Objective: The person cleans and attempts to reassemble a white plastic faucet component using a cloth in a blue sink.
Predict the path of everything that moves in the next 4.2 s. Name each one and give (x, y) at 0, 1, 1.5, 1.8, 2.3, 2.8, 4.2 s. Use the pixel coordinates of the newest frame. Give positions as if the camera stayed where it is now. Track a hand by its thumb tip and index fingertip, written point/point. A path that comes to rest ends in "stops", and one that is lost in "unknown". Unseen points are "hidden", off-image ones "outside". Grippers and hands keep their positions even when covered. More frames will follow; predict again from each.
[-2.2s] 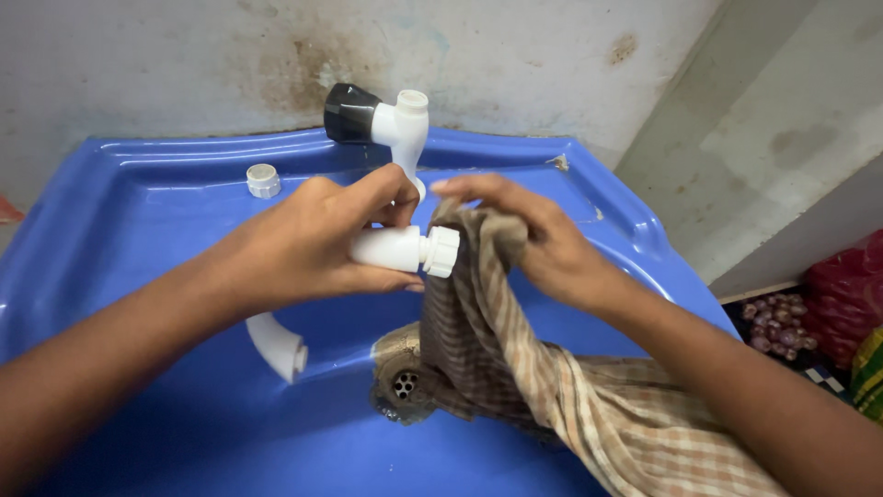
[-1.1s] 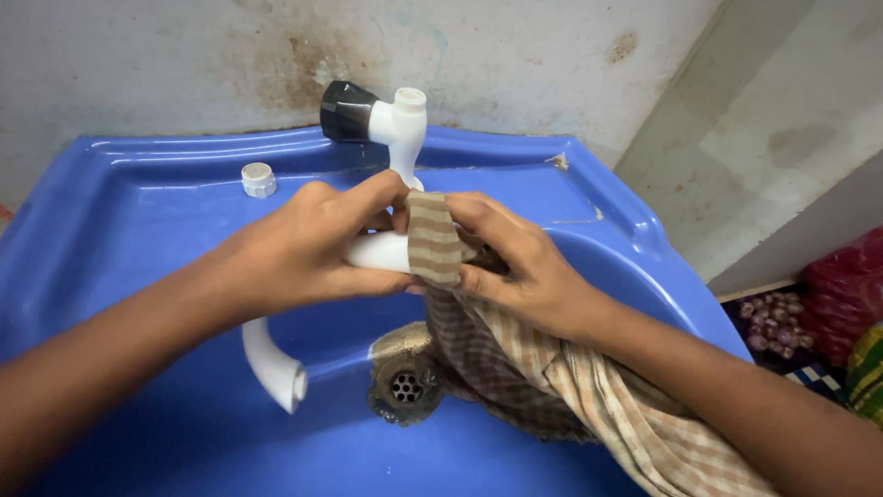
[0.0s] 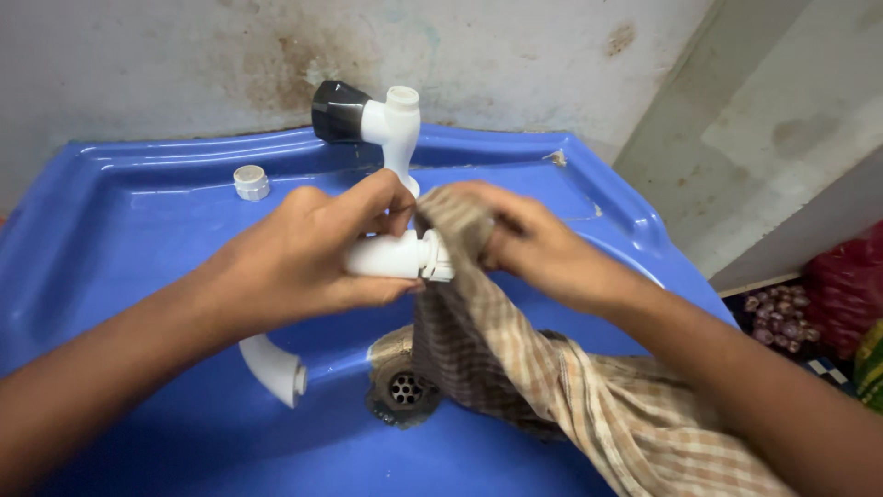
white curved faucet spout: (359, 257) (371, 268) (359, 260) (361, 258) (374, 276) (249, 336) (281, 429)
brown checkered cloth: (559, 380) (548, 377) (549, 375) (548, 374) (544, 364) (557, 404) (561, 421)
left hand: (403, 287)/(401, 220) (409, 300)/(410, 228) (418, 279)/(405, 214) (420, 278)/(402, 205) (412, 296)/(415, 223) (406, 315)/(415, 263) (403, 304)/(396, 262)
right hand: (469, 235)/(445, 209) (459, 238)/(434, 247) (463, 238)/(435, 250) (463, 233)/(437, 246) (463, 225)/(433, 231) (420, 305)/(395, 260) (415, 308)/(400, 258)

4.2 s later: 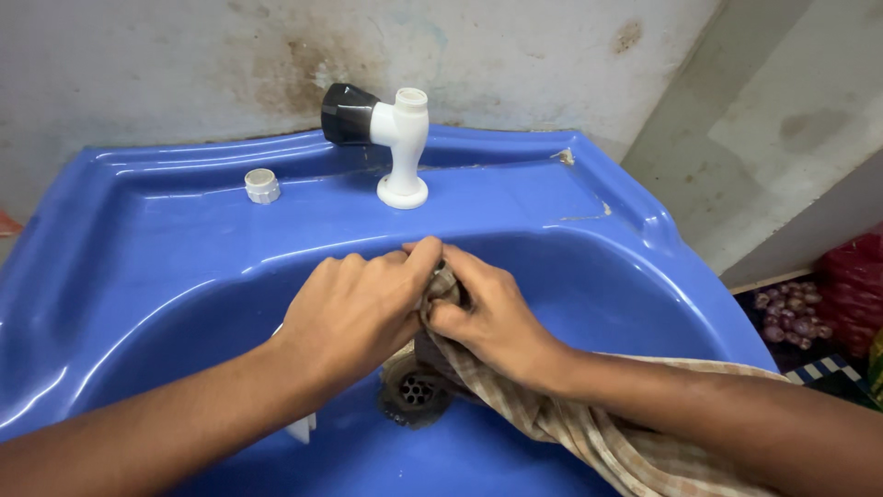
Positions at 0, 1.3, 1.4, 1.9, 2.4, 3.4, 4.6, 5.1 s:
white curved faucet spout: (298, 428) (390, 285) (381, 283) (404, 306) (241, 370) (241, 228) (386, 252) (193, 251)
brown checkered cloth: (579, 425) (577, 406) (575, 404) (576, 405) (585, 409) (571, 387) (565, 358) (568, 359)
left hand: (418, 304)/(413, 262) (425, 317)/(423, 225) (427, 321)/(422, 235) (412, 336)/(399, 321) (383, 353)/(406, 246) (394, 231)/(487, 172) (406, 266)/(394, 209) (439, 288)/(409, 194)
right hand: (432, 308)/(416, 258) (447, 278)/(431, 243) (450, 284)/(435, 244) (453, 301)/(424, 260) (466, 311)/(430, 267) (496, 229)/(457, 211) (526, 240)/(560, 158) (541, 222)/(520, 174)

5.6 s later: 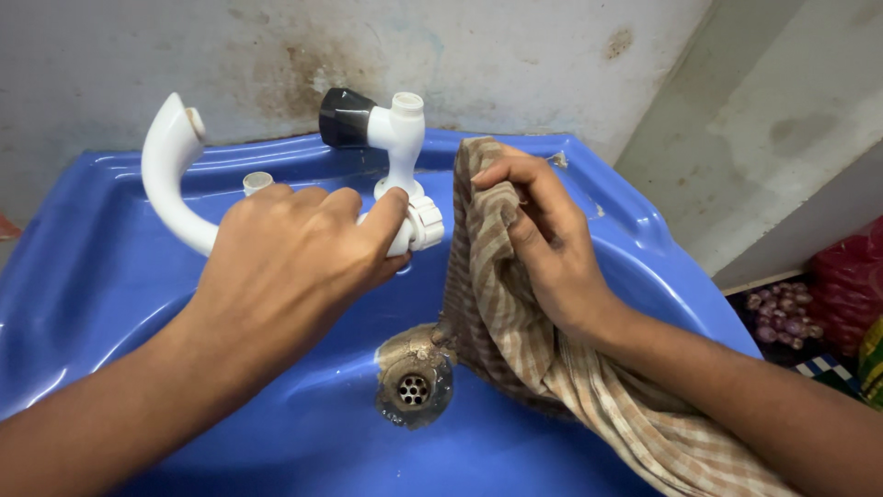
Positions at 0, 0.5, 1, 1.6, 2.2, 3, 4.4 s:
white curved faucet spout: (197, 235) (230, 256) (237, 280) (231, 275) (243, 297) (237, 297) (243, 286)
brown checkered cloth: (559, 359) (580, 402) (579, 387) (599, 396) (584, 407) (578, 410) (566, 411)
left hand: (398, 262)/(371, 221) (378, 272)/(397, 234) (388, 289)/(412, 240) (408, 287)/(398, 239) (383, 291)/(404, 250) (377, 291)/(397, 250) (383, 280)/(398, 248)
right hand: (507, 212)/(486, 185) (448, 268)/(434, 225) (481, 211)/(463, 207) (455, 252)/(428, 230) (452, 283)/(433, 250) (455, 287)/(427, 250) (452, 280)/(439, 256)

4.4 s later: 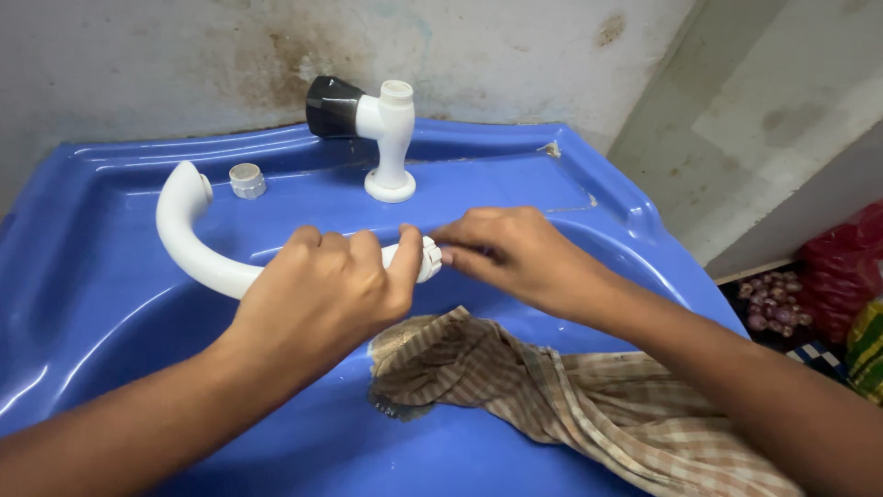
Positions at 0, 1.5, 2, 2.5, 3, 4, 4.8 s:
white curved faucet spout: (228, 277) (223, 298) (225, 222) (218, 231) (329, 322) (389, 437) (380, 488)
left hand: (373, 269)/(388, 237) (382, 279)/(390, 237) (374, 284)/(390, 267) (376, 283)/(413, 251) (453, 411)/(479, 373) outside/(564, 495) outside
right hand: (444, 269)/(430, 244) (446, 257)/(411, 225) (453, 348)/(454, 307) (468, 347)/(454, 292) outside/(599, 488) outside outside

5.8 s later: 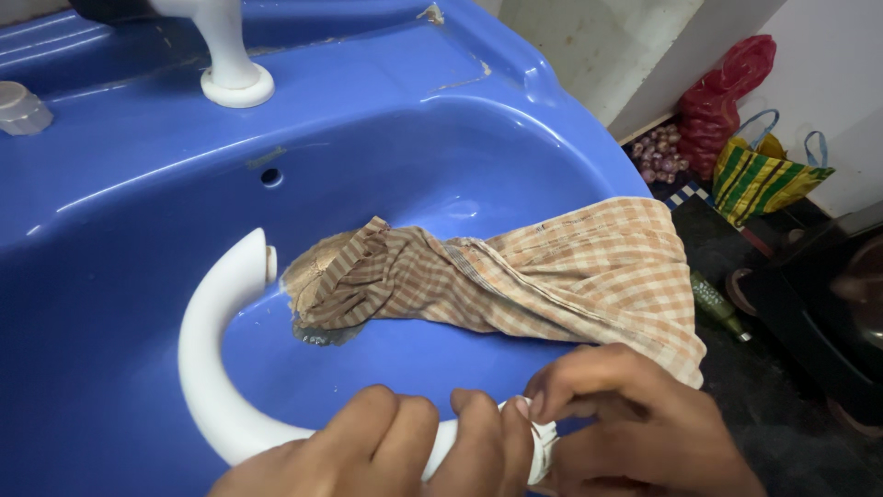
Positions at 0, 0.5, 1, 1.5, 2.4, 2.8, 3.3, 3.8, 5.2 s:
white curved faucet spout: (246, 433) (250, 439) (243, 442) (249, 439) (250, 434) (248, 426) (246, 427) (246, 428) outside
left hand: (466, 410)/(489, 401) (471, 403)/(488, 404) (461, 393)/(490, 393) (472, 401)/(490, 403) (458, 405)/(491, 394) (459, 417)/(487, 387) (455, 427)/(485, 393) (457, 433)/(486, 391) (227, 179)/(257, 124)
right hand: (560, 487)/(565, 475) (549, 484)/(552, 467) (550, 489)/(546, 472) (544, 486)/(553, 464) (539, 477)/(537, 458) (526, 468)/(555, 439) (527, 471)/(550, 452) (531, 473)/(540, 449) (333, 169)/(308, 116)

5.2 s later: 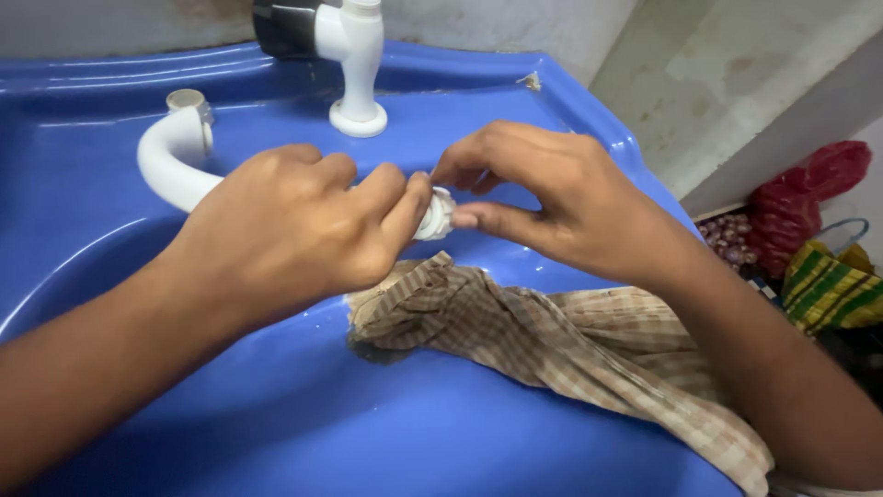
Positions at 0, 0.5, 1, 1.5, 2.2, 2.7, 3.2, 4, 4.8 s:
white curved faucet spout: (196, 191) (186, 196) (191, 205) (183, 206) (170, 159) (219, 160) (296, 107) (257, 80) (211, 132)
left hand: (370, 212)/(404, 174) (373, 211)/(415, 172) (379, 219)/(410, 187) (384, 204)/(406, 173) (409, 207)/(416, 174) (391, 209)/(392, 203) (345, 157)/(302, 199) (418, 195)/(402, 120) (397, 205)/(419, 143)
right hand: (459, 218)/(449, 174) (455, 250)/(463, 195) (455, 247)/(456, 220) (455, 235)/(454, 193) (456, 235)/(448, 168) (442, 238)/(420, 179) (474, 159)/(456, 129) (435, 206)/(451, 133) (431, 204)/(459, 155)

